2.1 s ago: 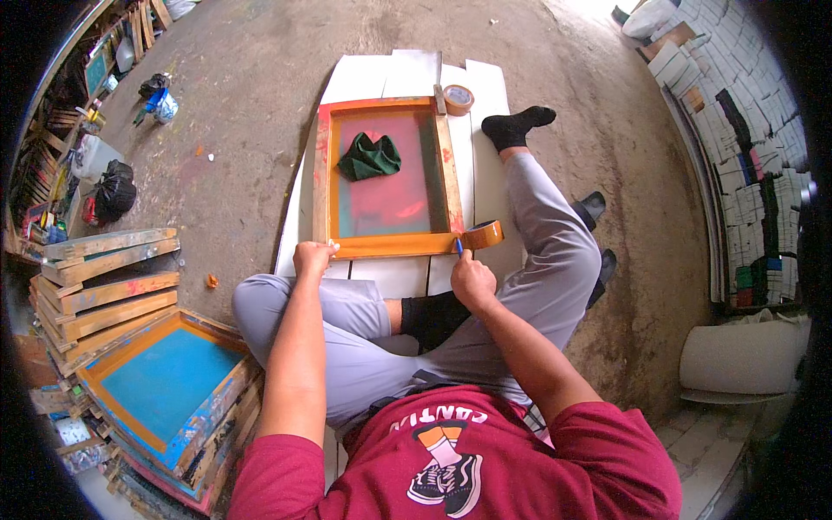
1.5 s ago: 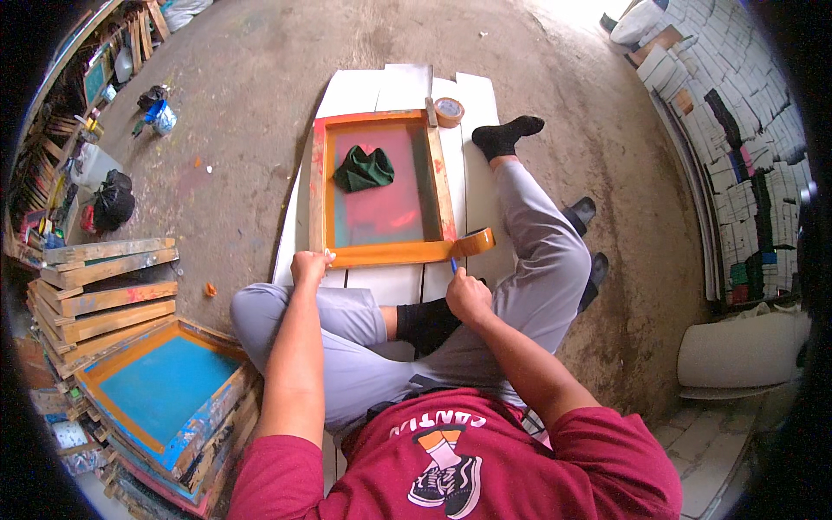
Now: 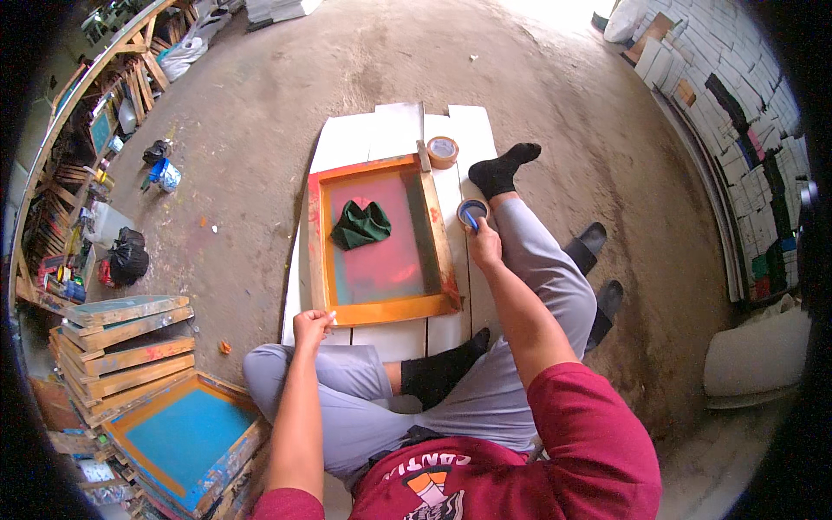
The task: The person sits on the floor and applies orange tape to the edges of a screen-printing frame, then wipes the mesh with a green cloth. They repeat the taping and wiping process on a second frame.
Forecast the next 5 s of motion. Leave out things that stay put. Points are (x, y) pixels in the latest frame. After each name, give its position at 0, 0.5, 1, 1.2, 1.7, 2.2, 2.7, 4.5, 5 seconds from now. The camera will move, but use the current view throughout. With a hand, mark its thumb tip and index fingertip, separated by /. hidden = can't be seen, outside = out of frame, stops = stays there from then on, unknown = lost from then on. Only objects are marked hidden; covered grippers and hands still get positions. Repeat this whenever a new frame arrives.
blue utility knife: (472, 222) (483, 250) stops
strip of orange tape: (387, 311) (381, 294) (397, 261) (386, 249) (379, 231) (387, 232) (386, 235) (384, 300) (385, 306)
left hand: (334, 314)/(328, 320) (347, 289)/(342, 291) (360, 251)/(354, 247) (332, 239)/(329, 235) (292, 227)/(288, 226) (296, 243)/(294, 242) (301, 247)/(298, 244) (329, 309)/(329, 305) (327, 314)/(329, 311)
right hand: (468, 228)/(477, 223) (415, 281)/(415, 271) (432, 278)/(433, 274) (439, 273)/(441, 266) (463, 234)/(461, 231) (476, 221)/(476, 219) (472, 223)/(473, 221) (442, 290)/(443, 286) (449, 296)/(447, 293)

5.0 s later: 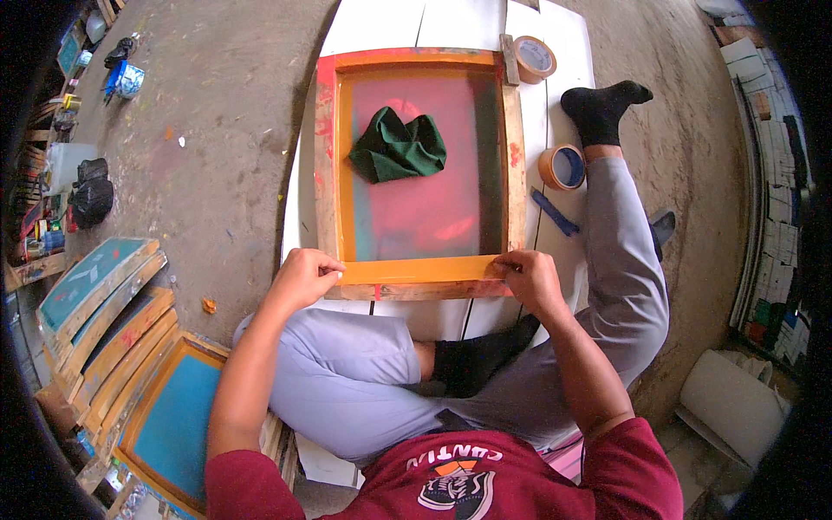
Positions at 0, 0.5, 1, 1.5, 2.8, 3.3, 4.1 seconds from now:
strip of orange tape: (419, 270) (417, 269) (419, 278) (420, 285) (420, 288) (422, 282) (423, 254)
left hand: (337, 274)/(339, 266) (339, 273)/(341, 267) (342, 282)/(343, 275) (341, 287)/(346, 282) (338, 288)/(346, 288) (352, 292)/(349, 276) (359, 268)/(354, 252)
right hand: (503, 269)/(500, 262) (499, 266)/(497, 263) (504, 278)/(502, 273) (502, 285)/(501, 280) (502, 287)/(503, 284) (496, 288)/(503, 259) (494, 254)/(497, 250)

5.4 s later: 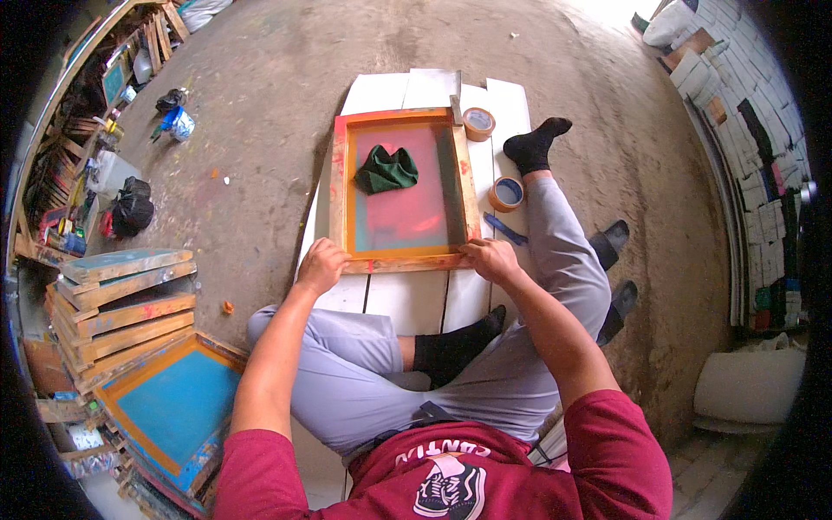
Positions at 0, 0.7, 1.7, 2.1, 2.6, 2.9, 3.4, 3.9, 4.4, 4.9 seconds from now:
green cloth: (386, 169) (386, 169) (386, 169) (386, 169) (374, 172) (375, 212) (365, 215) (370, 216) (384, 219) (392, 220)
left hand: (345, 267)/(349, 258) (345, 272)/(349, 263) (346, 264)/(328, 265) (348, 272)/(331, 273) (350, 272)/(333, 273) (351, 272)/(337, 269) (351, 274)/(336, 271) (351, 274)/(339, 273) (348, 275)/(334, 274) (345, 275)/(331, 275)
right hand: (467, 261)/(465, 252) (472, 267)/(463, 257) (461, 273)/(459, 258) (426, 226)/(430, 221) (403, 173)/(412, 171) (383, 260)/(383, 255) (366, 272)/(365, 264) (376, 272)/(381, 263) (414, 264)/(418, 261) (385, 269)/(385, 265)

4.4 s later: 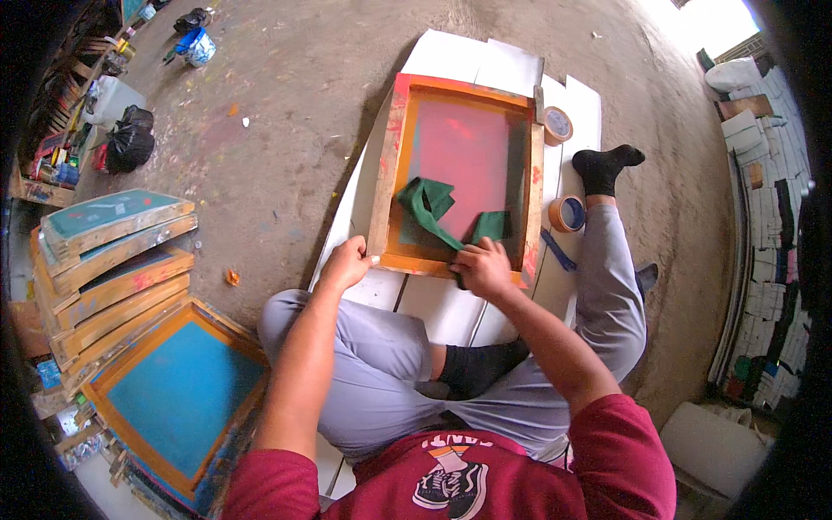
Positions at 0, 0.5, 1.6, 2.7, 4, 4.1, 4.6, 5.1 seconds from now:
green cloth: (442, 218) (450, 221) (460, 230) (444, 226) (455, 229) (460, 234) (462, 228) (466, 228)
left hand: (377, 260)/(361, 257) (374, 260)/(357, 257) (372, 261)/(361, 257) (373, 262)/(360, 260) (365, 278)/(354, 274) (364, 278)/(352, 272) (367, 274)/(356, 272) (369, 271)/(358, 270)
right hand: (455, 266)/(460, 263) (422, 264)/(423, 260) (462, 273)/(465, 264) (417, 263)/(424, 261) (471, 285)/(471, 279) (507, 290)/(502, 279) (484, 278)/(494, 275) (499, 283)/(509, 277)

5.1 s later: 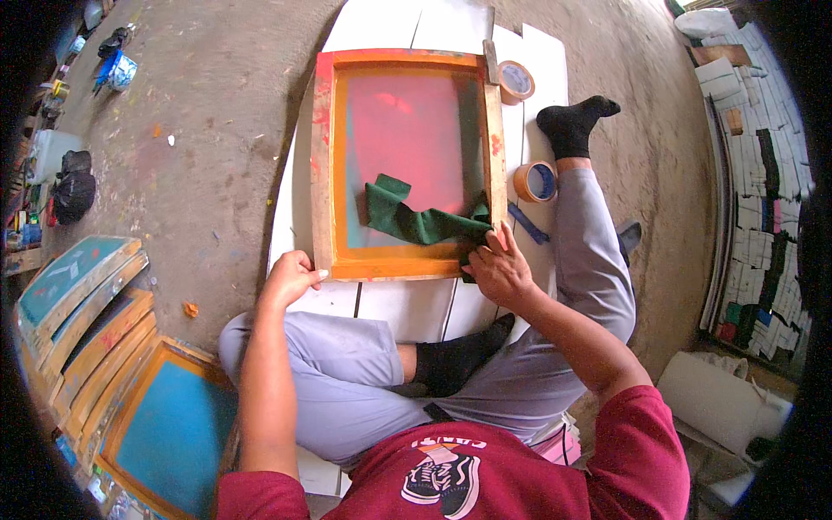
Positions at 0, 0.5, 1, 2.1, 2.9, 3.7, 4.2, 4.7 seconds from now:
wooden screen-printing frame with pink mesh: (408, 162) (408, 160) (402, 158) (381, 167) (355, 182) (386, 182) (391, 193) (395, 193)
green cloth: (419, 218) (416, 221) (414, 225) (412, 316) (412, 316) (412, 316) (412, 316) (361, 297)
strip of orange tape: (406, 268) (407, 263) (405, 259) (374, 258) (330, 278) (295, 244) (287, 215) (290, 212)
left hand: (324, 274)/(312, 274) (325, 271)/(313, 270) (324, 266)/(313, 266) (292, 242)/(279, 252) (313, 256)/(278, 264) (289, 207)/(265, 191) (292, 182)/(269, 158) (296, 201)/(273, 184)
right hand: (467, 268)/(477, 260) (474, 264)/(476, 243) (444, 207)/(425, 180) (455, 228)/(453, 205) (431, 152)/(441, 123) (513, 165)/(518, 165) (503, 229)/(511, 229) (393, 205)/(410, 177)

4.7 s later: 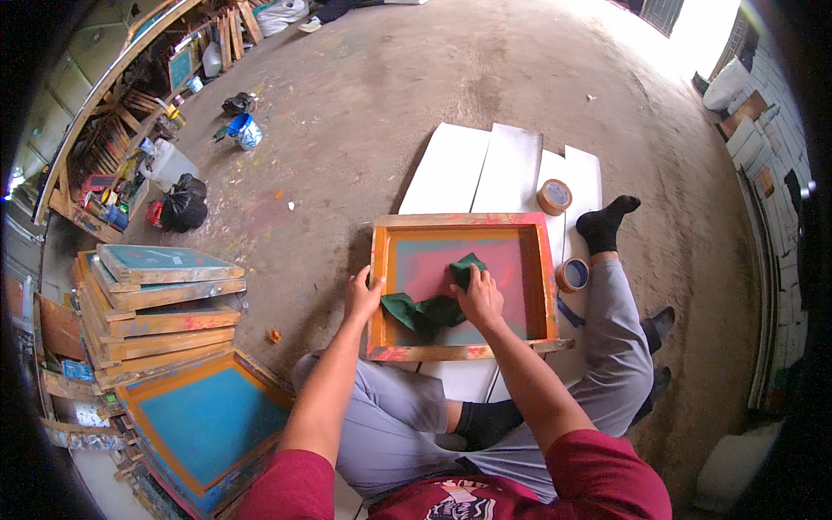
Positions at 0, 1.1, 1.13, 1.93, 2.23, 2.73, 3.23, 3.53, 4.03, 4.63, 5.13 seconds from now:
green cloth: (434, 305) (406, 297) (407, 297) (416, 302) (417, 301) (419, 298) (425, 273) (428, 276) (464, 263) (472, 262) (472, 262)
left hand: (384, 280)/(367, 264) (392, 291)/(375, 270) (391, 292)/(373, 270) (394, 287)/(373, 263) (391, 286)/(374, 262) (381, 278)/(372, 263) (381, 278)/(373, 262) (381, 279)/(371, 263) (389, 297)/(369, 281) (384, 305)/(371, 289) (377, 294)/(363, 285)
right hand: (459, 291)/(474, 271) (400, 241)/(402, 240) (403, 241)/(405, 241) (404, 238)/(408, 236) (395, 236)/(398, 234) (395, 291)/(395, 286) (405, 266)/(399, 249) (400, 273)/(397, 261) (479, 276)/(487, 249) (542, 310)/(551, 290) (562, 286)/(565, 282)

